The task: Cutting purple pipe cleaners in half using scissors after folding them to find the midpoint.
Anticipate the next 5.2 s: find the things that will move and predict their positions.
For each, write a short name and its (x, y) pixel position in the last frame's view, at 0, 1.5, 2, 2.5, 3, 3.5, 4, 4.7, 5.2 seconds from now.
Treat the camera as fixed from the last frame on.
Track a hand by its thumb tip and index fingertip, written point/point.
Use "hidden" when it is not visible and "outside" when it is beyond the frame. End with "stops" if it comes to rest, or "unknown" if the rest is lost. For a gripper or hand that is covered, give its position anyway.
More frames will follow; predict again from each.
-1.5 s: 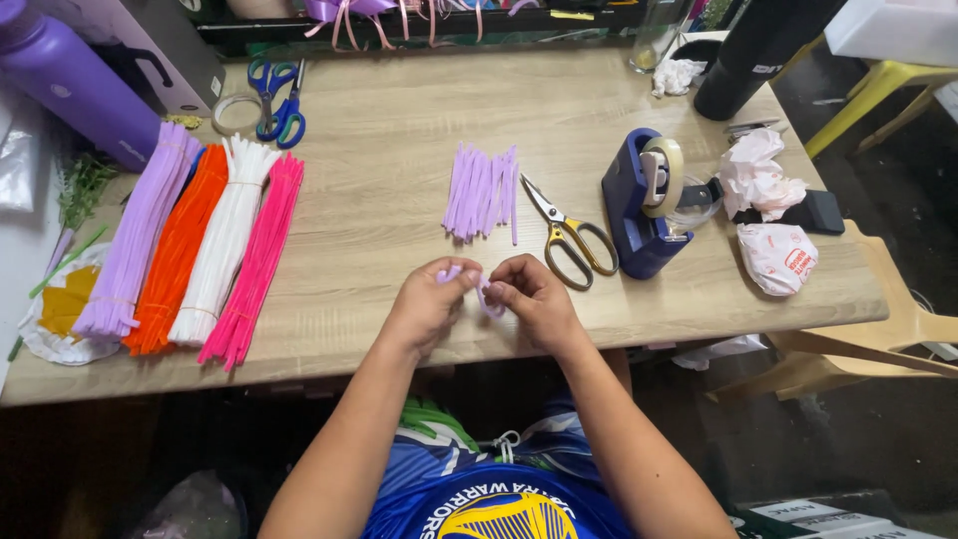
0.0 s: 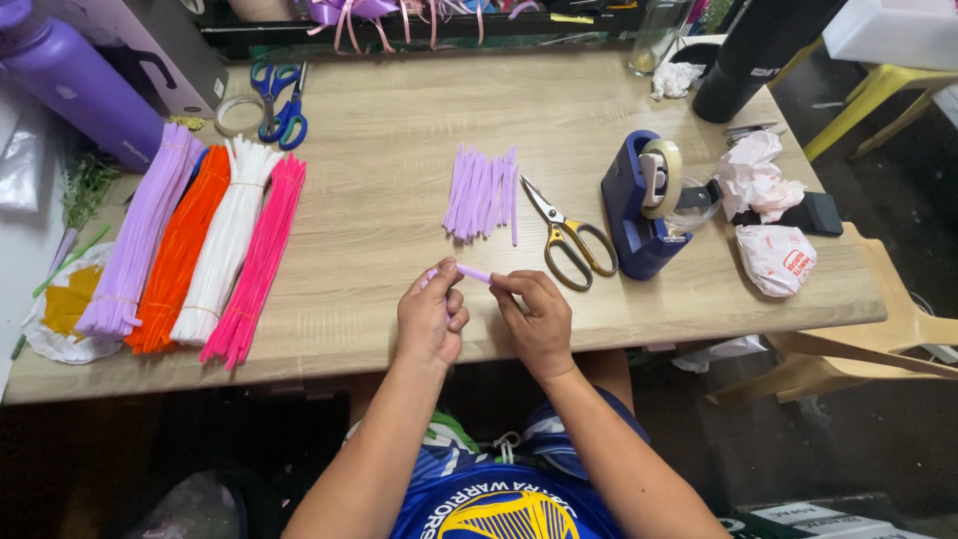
folded purple pipe cleaners: (467, 274) (472, 278) (470, 286) (471, 289) (485, 291) (487, 274) (467, 262) (465, 254) (456, 249)
left hand: (454, 264)/(451, 262) (468, 270)/(466, 266) (451, 265)/(465, 263) (446, 257)/(457, 250) (467, 254)/(473, 248) (476, 242)/(481, 234) (453, 211)/(453, 205) (480, 263)/(478, 268) (461, 246)/(468, 247)
right hand: (494, 284)/(494, 275) (508, 267)/(505, 269) (524, 266)/(528, 267) (526, 277)/(533, 273) (501, 285)/(507, 277) (479, 297)/(482, 282) (478, 292)/(487, 308) (480, 294)/(486, 314) (459, 312)/(471, 303)

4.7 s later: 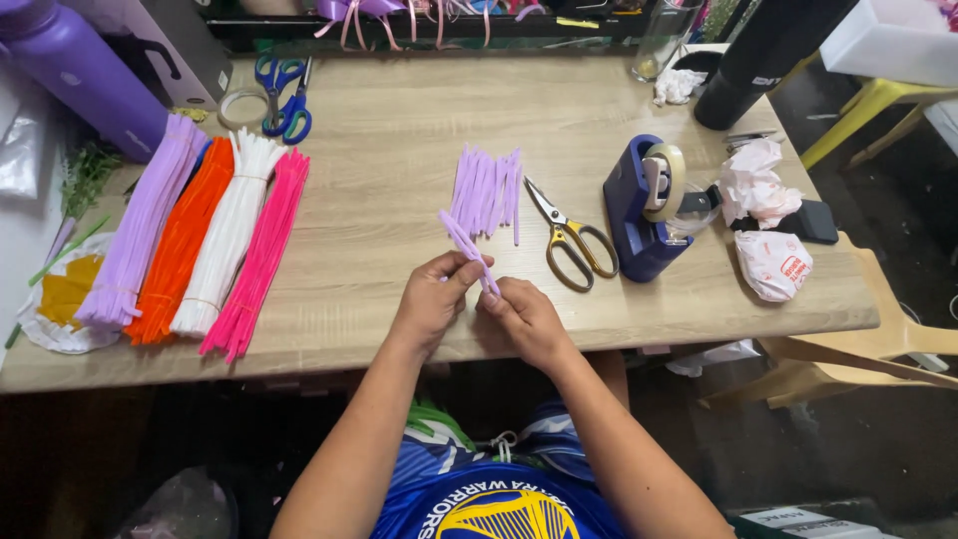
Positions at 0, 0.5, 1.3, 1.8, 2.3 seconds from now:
folded purple pipe cleaners: (470, 252) (461, 246) (482, 287) (489, 299) (489, 303)
left hand: (485, 261)/(482, 266) (466, 243)/(472, 245) (481, 285)/(482, 283) (491, 308)/(490, 305) (493, 317)/(493, 311)
right hand: (484, 292)/(489, 312) (463, 309)/(474, 300) (532, 268)/(530, 266) (525, 270)/(528, 264) (520, 279)/(521, 274)

